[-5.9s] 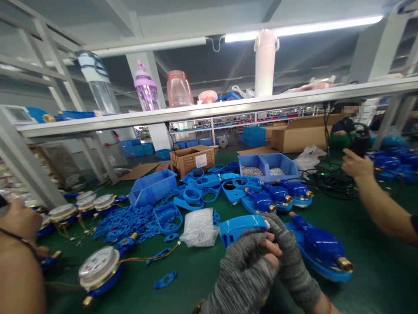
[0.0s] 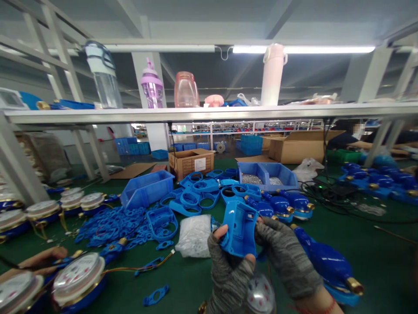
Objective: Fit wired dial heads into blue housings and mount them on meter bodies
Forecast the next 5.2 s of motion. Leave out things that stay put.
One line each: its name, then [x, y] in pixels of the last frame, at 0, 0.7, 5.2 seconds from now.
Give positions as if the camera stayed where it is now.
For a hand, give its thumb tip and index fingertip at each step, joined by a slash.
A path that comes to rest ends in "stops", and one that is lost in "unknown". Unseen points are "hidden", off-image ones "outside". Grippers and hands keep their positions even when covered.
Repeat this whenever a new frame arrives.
blue plastic housing: [240, 229] [244, 229] [247, 253]
water meter with white dial and wire: [260, 295] [260, 295] [250, 292]
left hand: [253, 246]/[226, 224] [254, 256]/[231, 230] unknown
right hand: [253, 223]/[252, 223] [264, 220]/[263, 219] [265, 250]/[256, 238]

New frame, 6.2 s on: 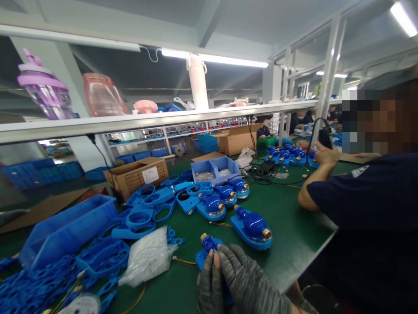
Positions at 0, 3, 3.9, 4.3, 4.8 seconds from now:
blue plastic housing: [208, 260] [244, 232] stops
water meter with white dial and wire: [219, 259] [248, 223] stops
water meter with white dial and wire: [82, 306] outside [184, 308] stops
left hand: [214, 280]/[219, 262] outside/[181, 298] unknown
right hand: [226, 295]/[213, 258] [181, 245]/[181, 236] [193, 237]/[191, 234] [188, 241]/[183, 240] [178, 244]/[172, 243]

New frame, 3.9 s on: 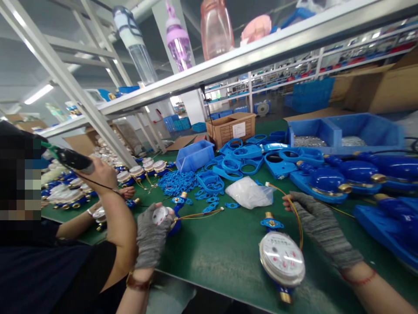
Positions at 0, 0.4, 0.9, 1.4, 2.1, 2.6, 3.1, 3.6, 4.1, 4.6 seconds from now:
water meter with white dial and wire: [190, 231] [205, 242] [211, 225] stops
right hand: [292, 201]/[286, 197] [279, 201]/[271, 197] [265, 197]/[258, 194] [260, 198]/[256, 198] [266, 188]/[265, 191] [268, 221]/[276, 227] [268, 216]/[275, 223] [245, 198]/[245, 198] [221, 205]/[222, 207] [235, 188]/[232, 186]

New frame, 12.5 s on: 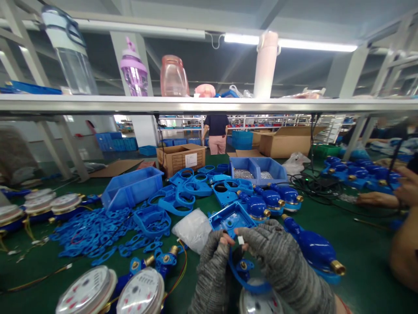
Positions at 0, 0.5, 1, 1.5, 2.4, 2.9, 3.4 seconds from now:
blue plastic housing: [232, 223] [233, 222] [233, 225] [234, 230] [238, 235] [239, 238] [240, 240]
left hand: [223, 236]/[228, 241] [233, 241]/[232, 240] unknown
right hand: [249, 240]/[237, 233] [240, 242]/[236, 244] [237, 245]/[234, 260] [268, 240]/[259, 236] [267, 240]/[258, 234] [271, 236]/[261, 229] [265, 230]/[258, 229]

